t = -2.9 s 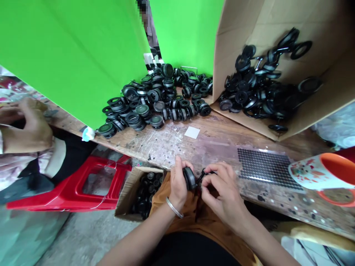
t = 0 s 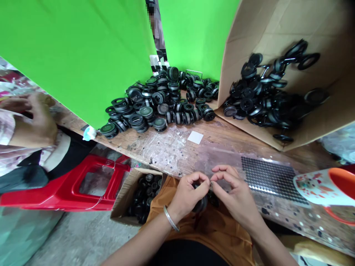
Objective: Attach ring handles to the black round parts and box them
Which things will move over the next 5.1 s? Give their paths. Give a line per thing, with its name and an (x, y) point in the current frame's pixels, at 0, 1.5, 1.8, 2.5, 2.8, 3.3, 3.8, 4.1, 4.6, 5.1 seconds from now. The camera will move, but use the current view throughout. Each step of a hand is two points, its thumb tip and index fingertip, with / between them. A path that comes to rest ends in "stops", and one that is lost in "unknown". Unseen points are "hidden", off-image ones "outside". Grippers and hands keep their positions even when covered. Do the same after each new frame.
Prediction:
black round part with ring handle: (201, 202) (205, 177) (210, 183) (207, 184) (203, 183) (205, 193) (198, 188) (200, 187) (206, 189) (219, 195)
right hand: (213, 182)/(213, 184) (214, 191)/(212, 189) (221, 194)/(221, 195) (248, 184)/(245, 188) (246, 185)/(246, 189) (222, 188)/(221, 190) (220, 194)/(211, 184) (218, 206)/(208, 198) (235, 196)/(229, 182) (258, 183)/(256, 182)

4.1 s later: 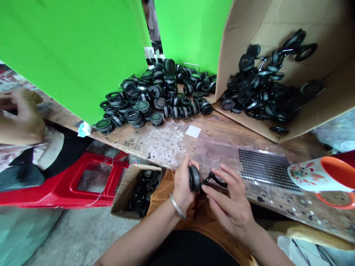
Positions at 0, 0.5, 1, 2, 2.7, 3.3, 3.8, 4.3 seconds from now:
black round part with ring handle: (197, 179) (203, 180) (216, 185) (208, 185) (210, 187) (209, 184) (208, 181) (206, 184)
left hand: (189, 154)/(194, 169) (194, 154)/(204, 170) (220, 179)/(214, 177) (204, 167)/(214, 176) (207, 168)/(215, 177) (203, 162)/(211, 173) (198, 159)/(207, 171) (198, 163)/(206, 174)
right hand: (215, 195)/(205, 188) (231, 185)/(226, 173) (253, 173)/(252, 172) (221, 179)/(221, 181) (222, 183)/(219, 183) (248, 174)/(245, 177) (241, 174)/(240, 176) (221, 180)/(219, 181)

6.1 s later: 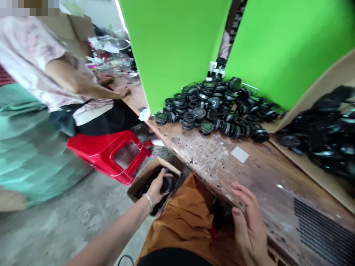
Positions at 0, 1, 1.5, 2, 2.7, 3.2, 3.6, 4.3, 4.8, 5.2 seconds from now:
black round part with ring handle: hidden hidden (343, 155) (298, 185) (265, 179) (263, 185) (259, 182) (284, 202) (287, 213) (280, 200)
right hand: (234, 210)/(231, 193) (343, 156)/outside (344, 159)/(347, 148) (305, 180)/(291, 176) (316, 215)/(309, 216) (294, 209)/(288, 213) unknown

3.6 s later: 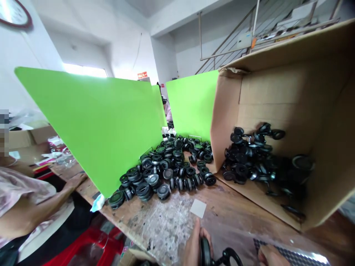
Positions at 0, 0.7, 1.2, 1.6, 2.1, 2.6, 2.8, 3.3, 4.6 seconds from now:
black round part with ring handle: (209, 253) outside outside outside outside outside outside outside outside
left hand: (198, 217)/(210, 245) (212, 229)/(227, 263) (222, 239)/outside (211, 231)/(227, 261) (208, 228)/(221, 262) (210, 232)/outside (214, 237)/outside (215, 238)/outside (223, 260)/(227, 252)

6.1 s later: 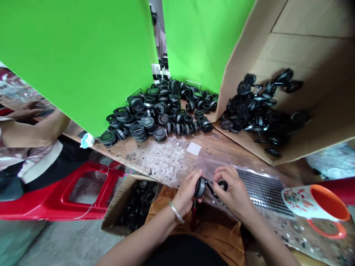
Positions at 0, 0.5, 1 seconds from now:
right hand: (215, 181)/(215, 185) (207, 180)/(208, 185) (209, 190)/(204, 184)

